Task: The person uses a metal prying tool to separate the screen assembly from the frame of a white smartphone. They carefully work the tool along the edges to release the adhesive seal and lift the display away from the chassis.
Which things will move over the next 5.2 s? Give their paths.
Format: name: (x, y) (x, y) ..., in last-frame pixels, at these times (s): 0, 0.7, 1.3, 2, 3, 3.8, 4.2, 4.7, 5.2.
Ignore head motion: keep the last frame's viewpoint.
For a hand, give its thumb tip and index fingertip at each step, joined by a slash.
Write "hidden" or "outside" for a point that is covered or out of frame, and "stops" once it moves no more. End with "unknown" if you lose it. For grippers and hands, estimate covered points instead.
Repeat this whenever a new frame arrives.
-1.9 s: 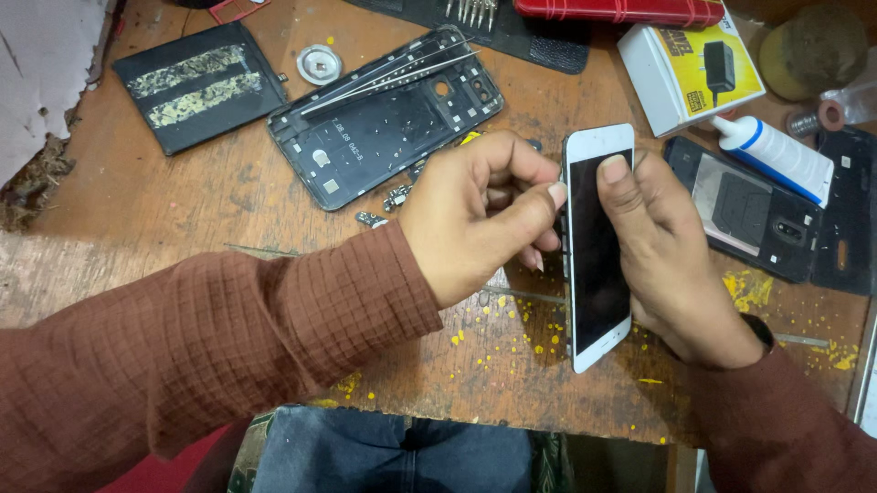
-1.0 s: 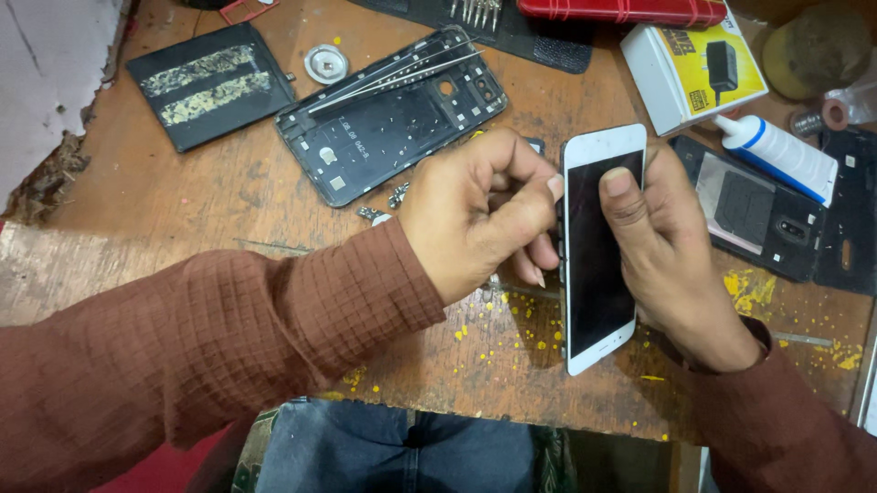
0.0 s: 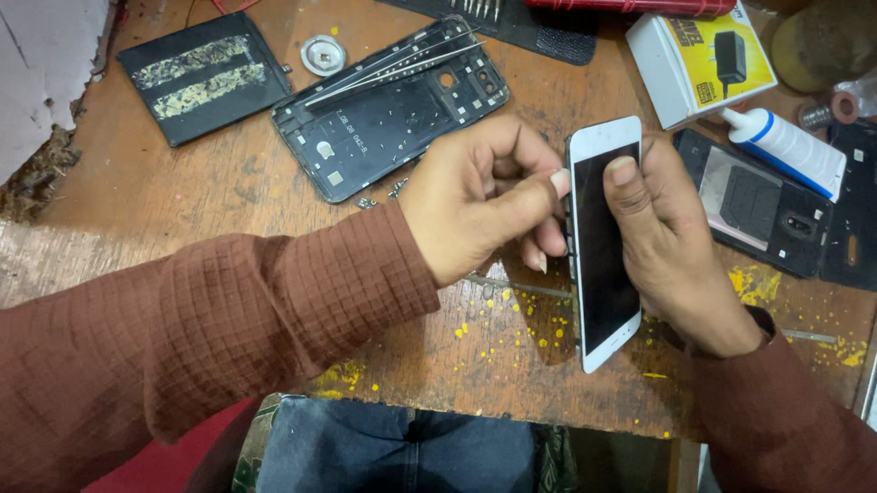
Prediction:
white smartphone: (604, 242) (604, 240) (606, 238) (607, 237) (613, 225) (615, 222) (615, 213) (616, 214) (614, 222)
left hand: (556, 181)/(556, 183) (544, 181)/(551, 185) (562, 204)/(556, 182) (563, 241)/(562, 179) (574, 244)/(568, 215) (577, 254)/(571, 226) (577, 250)/(578, 221) (577, 271)/(576, 230) (575, 270)/(575, 236)
right hand: (621, 167)/(596, 159) (614, 169)/(591, 162) (626, 158)/(596, 161) (627, 152)/(590, 153) (650, 139)/(608, 157) (652, 135)/(612, 161) (664, 129)/(625, 165) (658, 126)/(622, 167) (654, 137)/(617, 167)

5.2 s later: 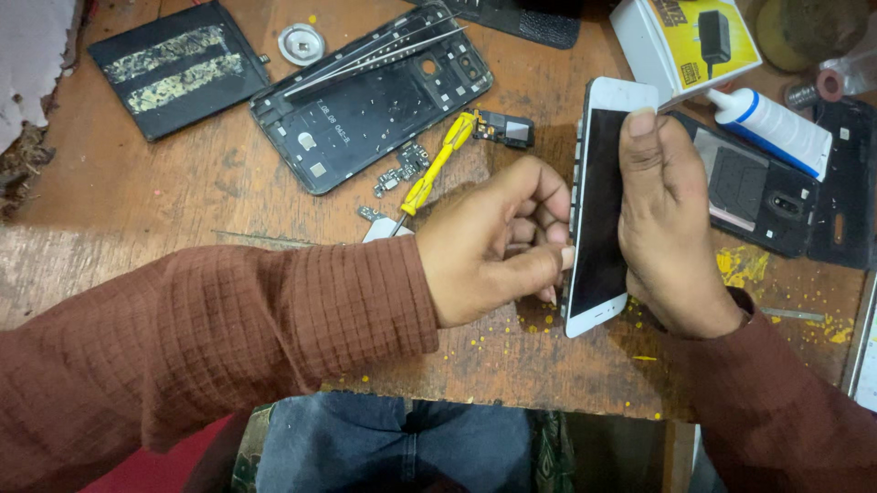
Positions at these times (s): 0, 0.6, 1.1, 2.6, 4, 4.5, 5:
white smartphone: (606, 208) (602, 208) (607, 202) (605, 190) stops
left hand: (566, 258)/(566, 224) (562, 241)/(560, 226) (566, 232)/(560, 217) (567, 248)/(569, 205) (565, 233)/(561, 222) (568, 272)/(578, 212) (565, 271)/(575, 211)
right hand: (646, 119)/(608, 151) (638, 120)/(602, 139) (653, 111)/(609, 146) (653, 95)/(610, 134) (651, 97)/(601, 132) (657, 93)/(613, 138) (654, 92)/(602, 132)

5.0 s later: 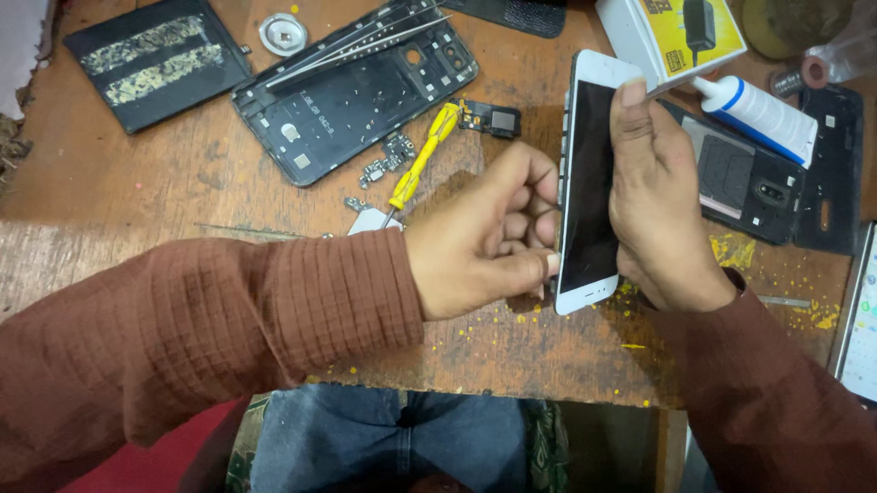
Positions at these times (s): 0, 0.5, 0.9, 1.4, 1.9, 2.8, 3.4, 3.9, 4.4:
white smartphone: (595, 183) (602, 175) (600, 177) (600, 175) (602, 130) (619, 131) (620, 130) (627, 122) (608, 137)
left hand: (554, 268)/(563, 207) (556, 266)/(570, 203) (553, 270)/(570, 203) (548, 266)/(565, 205) (546, 231)/(553, 193) (557, 240)/(554, 213) (553, 240)/(546, 222) (548, 220)/(532, 217) (536, 245)/(570, 69)
right hand: (641, 86)/(591, 127) (660, 79)/(608, 122) (653, 86)/(600, 123) (656, 94)/(603, 122) (561, 163)/(603, 101) (570, 148)/(620, 105) (564, 161)/(623, 94) (555, 169)/(641, 79) (598, 191)/(615, 89)

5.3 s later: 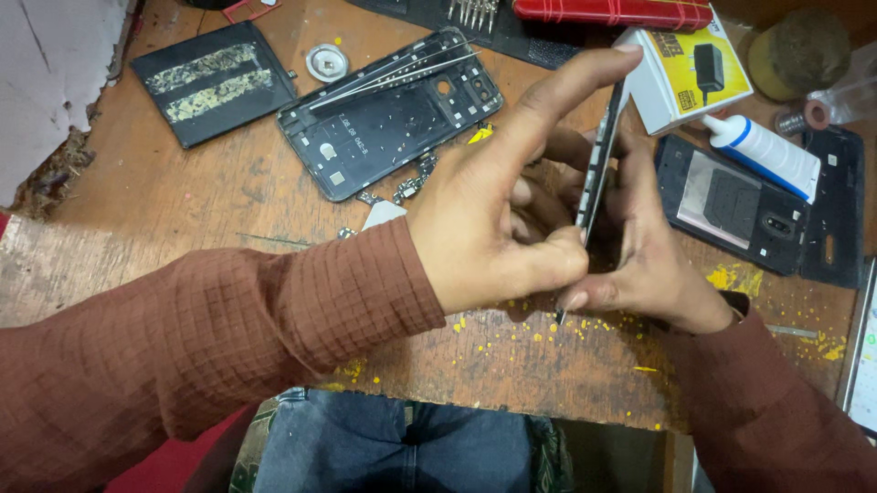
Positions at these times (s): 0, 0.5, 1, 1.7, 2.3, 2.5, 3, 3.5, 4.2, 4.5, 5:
white smartphone: (599, 167) (597, 184) (599, 198) (610, 205) (638, 199) (637, 200) (644, 185) (647, 185) (646, 186) (652, 181) (638, 195)
left hand: (564, 246)/(600, 59) (564, 202)/(590, 83) (560, 170)/(574, 121) (558, 182)/(564, 160) (564, 220)/(615, 129) (562, 224)/(609, 140) (566, 218)/(596, 172) (565, 217)/(594, 197) (565, 220)/(594, 205) (568, 215)/(602, 199) (559, 235)/(572, 224)
right hand: (572, 303)/(601, 110) (559, 288)/(599, 135) (555, 289)/(599, 136) (592, 283)/(600, 151) (575, 255)/(631, 132) (577, 256)/(629, 133) (580, 241)/(671, 115) (595, 238)/(658, 112) (602, 246)/(655, 119) (598, 241)/(658, 111) (588, 243)/(657, 121)

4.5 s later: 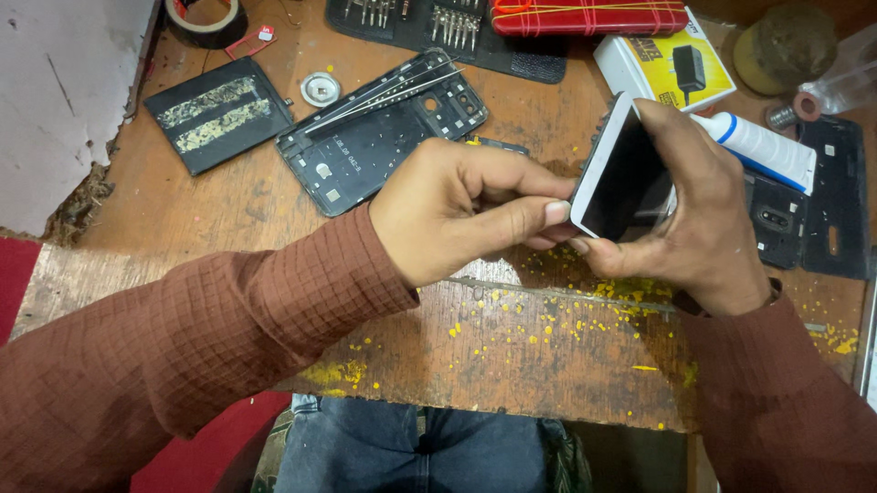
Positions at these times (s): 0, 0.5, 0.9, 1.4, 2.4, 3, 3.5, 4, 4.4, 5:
white smartphone: (623, 175) (611, 189) (615, 194) (624, 197) (602, 212) (592, 218) (582, 229) (576, 230) (619, 168) (681, 125)
left hand: (541, 210)/(576, 194) (538, 231)/(552, 220) (537, 241)/(547, 227) (552, 228)/(575, 220) (545, 206)/(561, 200) (527, 219)/(555, 142) (538, 212)/(562, 188) (534, 232)/(539, 223) (534, 228)/(535, 217) (530, 221)/(547, 194)
right hand: (584, 237)/(627, 110) (572, 239)/(622, 119) (570, 236)/(619, 122) (575, 245)/(622, 128) (563, 247)/(601, 148) (556, 255)/(593, 153) (556, 255)/(590, 166) (576, 237)/(572, 173) (613, 189)/(634, 119) (629, 166)/(708, 81)

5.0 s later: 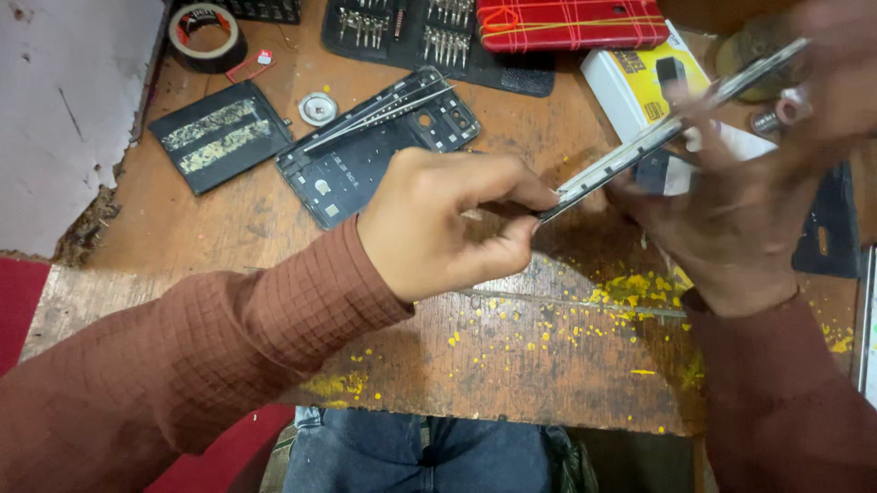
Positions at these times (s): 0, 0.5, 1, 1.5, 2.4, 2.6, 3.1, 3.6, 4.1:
white smartphone: (665, 131) (649, 127) (654, 132) (658, 132) (645, 128) (641, 127) (643, 128) (641, 125) (630, 129)
left hand: (522, 228)/(538, 201) (521, 234)/(535, 214) (536, 238)/(551, 218) (545, 243)/(559, 220) (542, 245)/(555, 223) (541, 249)/(555, 225) (544, 238)/(570, 200) (538, 232)/(567, 199) (544, 241)/(572, 206)
right hand: (619, 171)/(687, 89) (613, 193)/(741, 57) (605, 210)/(713, 65) (600, 215)/(698, 74) (600, 219)/(683, 86) (599, 221)/(673, 86) (599, 221)/(677, 82) (598, 221)/(680, 88) (580, 231)/(659, 100)

